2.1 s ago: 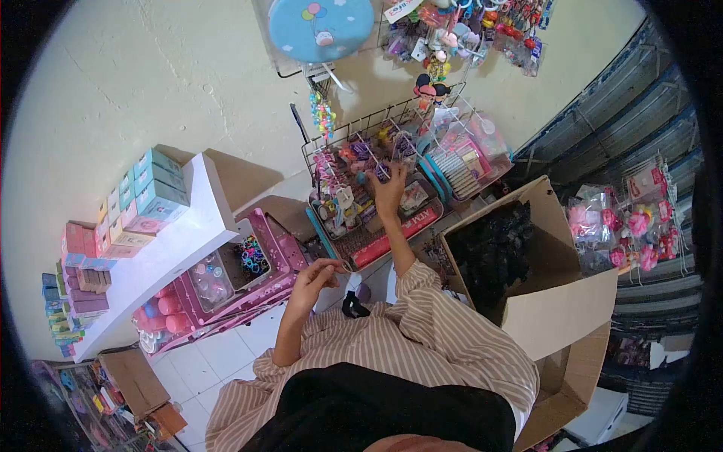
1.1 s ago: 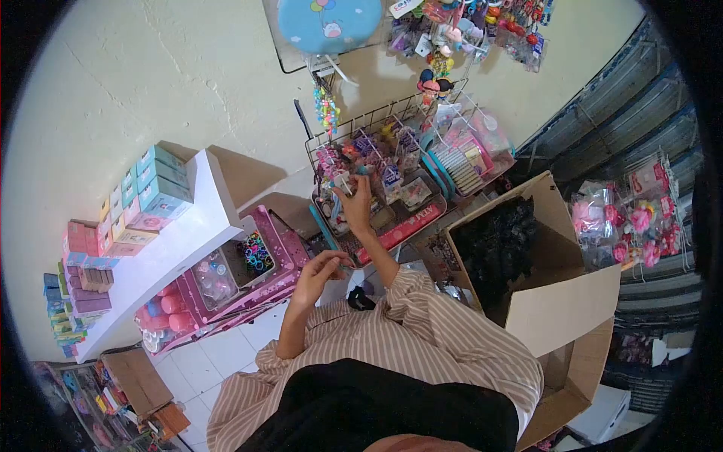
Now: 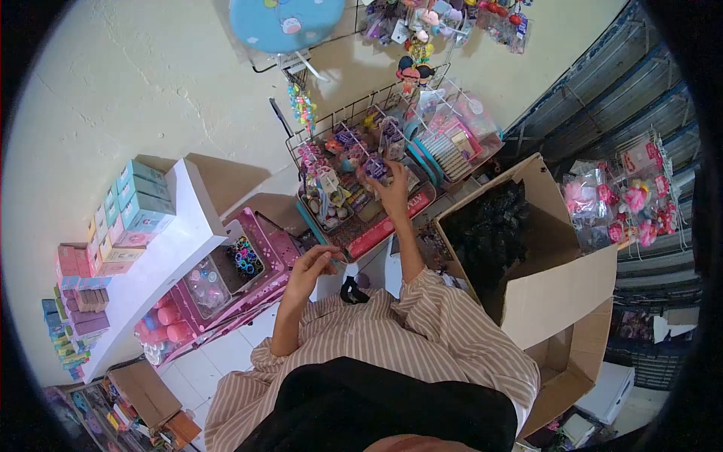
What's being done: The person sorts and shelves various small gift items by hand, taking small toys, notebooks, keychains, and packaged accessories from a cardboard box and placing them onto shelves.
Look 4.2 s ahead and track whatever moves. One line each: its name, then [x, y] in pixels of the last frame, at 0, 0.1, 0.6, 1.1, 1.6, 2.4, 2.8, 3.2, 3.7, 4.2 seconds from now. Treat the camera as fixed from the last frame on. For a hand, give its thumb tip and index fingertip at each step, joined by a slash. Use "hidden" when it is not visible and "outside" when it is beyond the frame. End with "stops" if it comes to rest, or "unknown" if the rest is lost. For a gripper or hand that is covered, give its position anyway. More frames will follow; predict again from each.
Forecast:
keychain packet with purple header: [376, 169] [377, 169] [420, 167] [415, 156] [409, 152] [397, 141] [399, 147] hidden hidden hidden
left hand: [328, 253]/[337, 250] [328, 254]/[337, 250] [328, 256]/[337, 252] [325, 255]/[334, 251] [329, 253]/[337, 249] [330, 253]/[337, 247] [351, 295]/[358, 280] [345, 366]/[356, 357] [323, 431]/[331, 427] [299, 430]/[304, 426]
right hand: [369, 180]/[384, 161] [371, 181]/[386, 161] [406, 162]/[425, 156] [403, 155]/[421, 145] [400, 151]/[417, 140] [396, 145]/[407, 138] [380, 242]/[388, 228] [377, 359]/[391, 351] [321, 447]/[326, 446] [301, 428]/[303, 426]

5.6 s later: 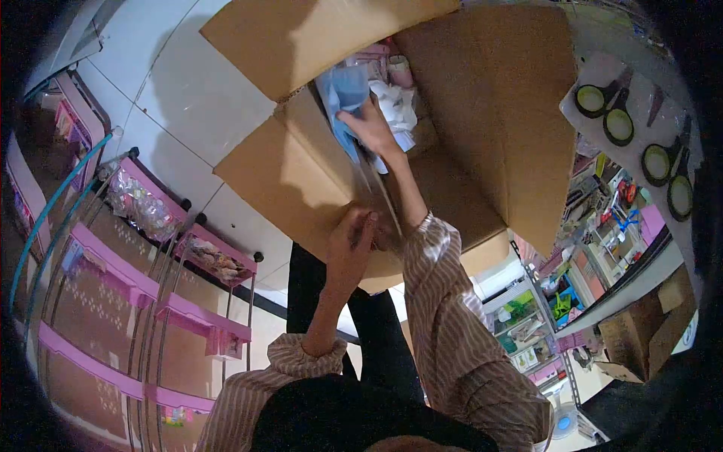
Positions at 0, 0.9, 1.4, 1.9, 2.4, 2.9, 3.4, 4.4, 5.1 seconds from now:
keychain on white card: hidden hidden hidden [396, 146] [410, 448] hidden hidden hidden hidden
stack of blue cartoon zip pouches: [346, 104] [352, 117] [362, 105] [369, 112] [369, 112] [369, 112] hidden hidden hidden
clear plastic bag of accessories: [394, 115] [409, 118] [386, 150] [386, 150] hidden hidden hidden hidden hidden
left hand: [375, 218]/[377, 216] [373, 219]/[376, 214] [375, 219]/[379, 213] [374, 218]/[375, 212] outside unknown
right hand: [338, 112]/[360, 87] [371, 108]/[375, 95] [373, 58]/[377, 48] [391, 121]/[387, 110] [474, 435]/[495, 426] unknown

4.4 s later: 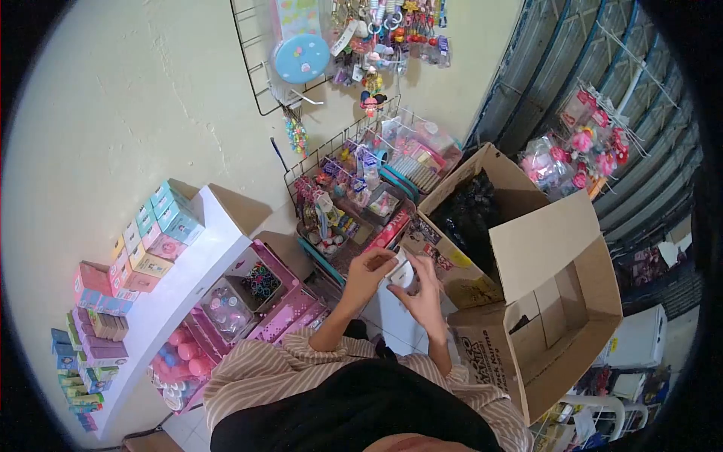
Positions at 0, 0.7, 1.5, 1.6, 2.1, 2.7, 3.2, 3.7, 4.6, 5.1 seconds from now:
keychain on white card: [400, 271] [378, 179] [439, 58] [438, 59] [434, 62] [432, 60] [406, 54] [402, 60] hidden hidden
left hand: [395, 263]/[395, 258] [337, 214]/[346, 218] [334, 179]/[340, 182] [336, 177]/[341, 180] [340, 178]/[345, 182] [339, 182]/[344, 186] [335, 184]/[341, 188] [331, 186]/[335, 190] [399, 293]/[396, 299] [405, 444]/[399, 441]
right hand: [394, 287]/[410, 255] [372, 201]/[381, 170] [432, 65]/[443, 52] [430, 64]/[442, 50] [426, 64]/[438, 51] [423, 63]/[436, 50] [395, 55]/[410, 43] [398, 65]/[410, 56] [409, 268]/[420, 238] outside

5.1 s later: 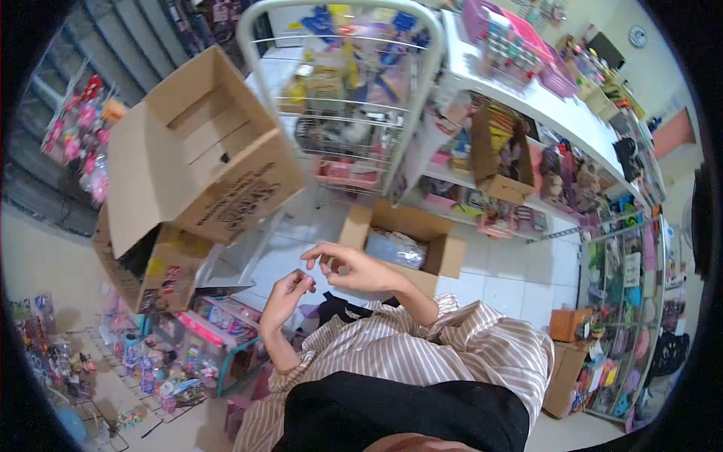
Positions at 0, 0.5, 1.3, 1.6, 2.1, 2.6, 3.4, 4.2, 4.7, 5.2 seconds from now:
stack of blue cartoon zip pouches: [385, 249] [385, 249] [385, 249] [385, 249] [385, 249] [378, 246] [382, 278] stops
stack of purple cartoon zip pouches: hidden hidden hidden hidden hidden hidden [377, 250] [400, 241] [412, 234] [408, 258]
left hand: [310, 280]/[313, 285] [438, 290]/[438, 288] [382, 297]/[380, 298] [385, 292]/[384, 293] [399, 274]/[400, 276] [390, 261]/[390, 261] [378, 292]/[377, 295] stops
right hand: [331, 278]/[307, 259] [464, 259]/[455, 249] [441, 291]/[437, 288] [439, 280]/[432, 276] [413, 259]/[414, 254] [391, 252]/[390, 251] [381, 244]/[377, 244] [412, 235]/[414, 234] [421, 225]/[425, 223] [408, 251]/[409, 249]

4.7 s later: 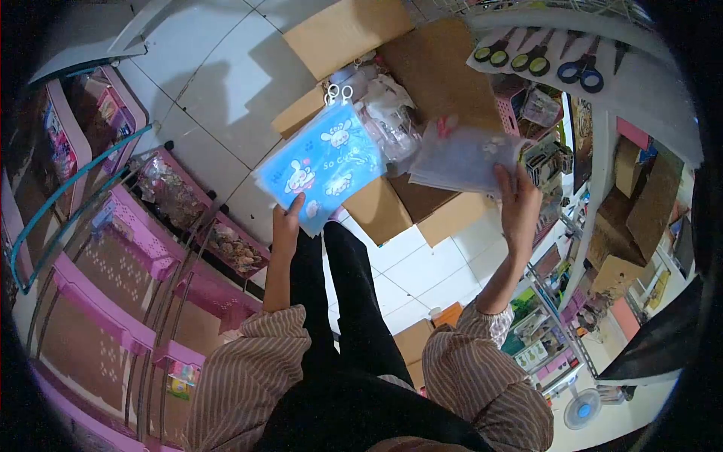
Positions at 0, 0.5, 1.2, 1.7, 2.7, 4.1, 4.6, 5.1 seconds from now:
stack of blue cartoon zip pouches: [322, 165] [321, 168] [320, 165] [312, 148] hidden hidden hidden hidden
stack of purple cartoon zip pouches: [465, 158] [411, 196] [339, 240] [335, 190] [323, 174] hidden hidden hidden
stack of purple cartoon zip pouches: [357, 84] [357, 84] [357, 84] [357, 84] [359, 106] [323, 177] [328, 178] [332, 176]
left hand: [302, 195]/[302, 189] [301, 201]/[301, 191] [298, 196]/[301, 186] [283, 191]/[298, 179] [300, 197]/[291, 186] [281, 200]/[297, 181] [294, 188]/[299, 183] [298, 194]/[298, 188]
right hand: [504, 169]/[511, 171] [425, 186]/[430, 179] [404, 239]/[412, 207] [361, 132]/[353, 140] [355, 75]/[360, 72] [353, 121]/[363, 118] [346, 143]/[340, 134] [359, 66]/[364, 49]

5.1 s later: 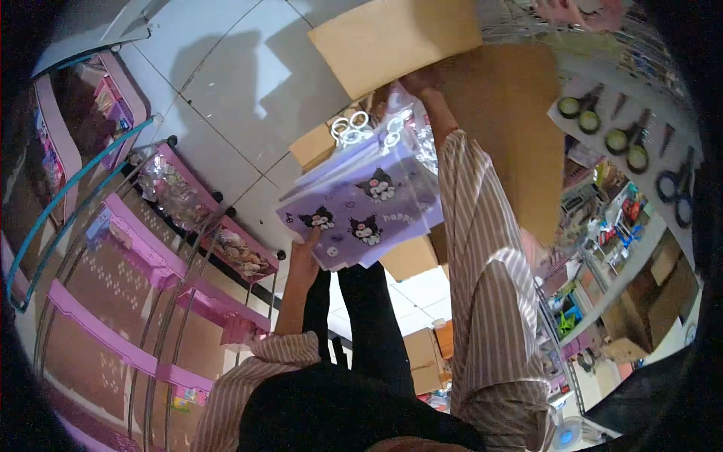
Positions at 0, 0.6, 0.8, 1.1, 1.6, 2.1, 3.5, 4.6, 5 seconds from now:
stack of purple cartoon zip pouches: [356, 207] [364, 211] [315, 209] [414, 180] [400, 199] [397, 210] [399, 214] stops
pale pink bear zip pouch: [401, 96] [478, 149] [391, 210] [355, 220] [334, 228] [330, 235] stops
clear plastic bag of accessories: [417, 133] [417, 133] [417, 133] [417, 133] [423, 135] [439, 134] [433, 134] [434, 128] [434, 128]
left hand: [316, 230]/[316, 219] [320, 239]/[325, 230] [320, 241]/[326, 228] [294, 243]/[315, 228] [297, 241]/[296, 236] [294, 244]/[289, 236] [291, 242]/[281, 230] [293, 235]/[286, 226] [295, 233]/[285, 224]
right hand: [397, 70]/[404, 51] [463, 197]/[467, 177] [361, 262]/[361, 240] [322, 264]/[324, 253] [430, 134]/[432, 128] [406, 135]/[407, 123] [400, 137]/[404, 134] [403, 143]/[405, 143] [395, 145]/[395, 148]

